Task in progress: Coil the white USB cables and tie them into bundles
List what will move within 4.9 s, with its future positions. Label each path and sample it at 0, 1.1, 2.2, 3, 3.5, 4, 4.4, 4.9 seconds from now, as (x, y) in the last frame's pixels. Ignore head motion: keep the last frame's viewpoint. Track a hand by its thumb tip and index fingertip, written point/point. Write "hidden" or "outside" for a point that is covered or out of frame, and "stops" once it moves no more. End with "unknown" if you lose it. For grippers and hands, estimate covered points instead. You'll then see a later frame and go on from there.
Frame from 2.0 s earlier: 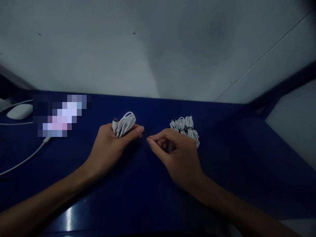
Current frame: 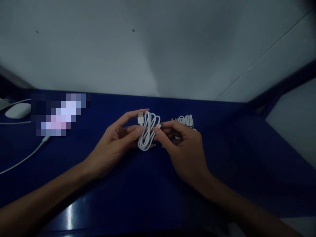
coiled white USB cable: (148, 130) (148, 135) (148, 135) (150, 136) (151, 137) (155, 139) stops
left hand: (147, 127)/(149, 111) (149, 131)/(155, 122) (144, 126)/(156, 123) (146, 126)/(154, 125) (145, 127)/(156, 126) (149, 130)/(159, 129) (150, 131)/(159, 129) (152, 133)/(160, 130)
right hand: (154, 129)/(153, 130) (153, 128)/(145, 129) (154, 127)/(147, 132) (154, 128)/(147, 134) (156, 127)/(148, 135) (156, 126)/(154, 142) (155, 129)/(150, 140) (156, 130)/(150, 141)

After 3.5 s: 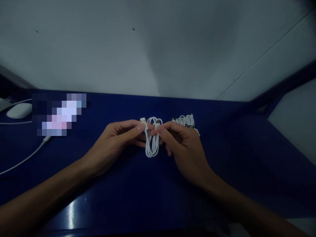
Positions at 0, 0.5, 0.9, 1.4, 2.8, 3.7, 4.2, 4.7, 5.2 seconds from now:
coiled white USB cable: (152, 137) (155, 139) (153, 138) (154, 140) (155, 142) stops
left hand: (146, 126)/(156, 126) (150, 129)/(160, 128) (150, 130)/(160, 128) (153, 132)/(161, 130) (152, 131)/(161, 131) stops
right hand: (157, 127)/(149, 134) (157, 125)/(155, 141) (156, 128)/(151, 140) (157, 129)/(151, 141) (157, 130)/(154, 143) (157, 130)/(153, 143) stops

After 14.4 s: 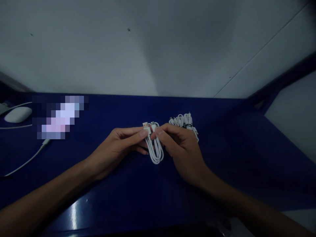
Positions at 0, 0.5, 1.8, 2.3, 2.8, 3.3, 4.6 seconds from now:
left hand: (150, 131)/(160, 132) (149, 131)/(159, 133) (150, 132)/(159, 133) (148, 129)/(158, 129) (146, 129)/(144, 138) (149, 131)/(158, 134) (152, 136)/(157, 139)
right hand: (155, 129)/(148, 140) (155, 130)/(149, 141) (155, 131)/(152, 143) (155, 129)/(149, 136) (147, 138)/(156, 143) (151, 134)/(157, 147) (151, 135)/(158, 150)

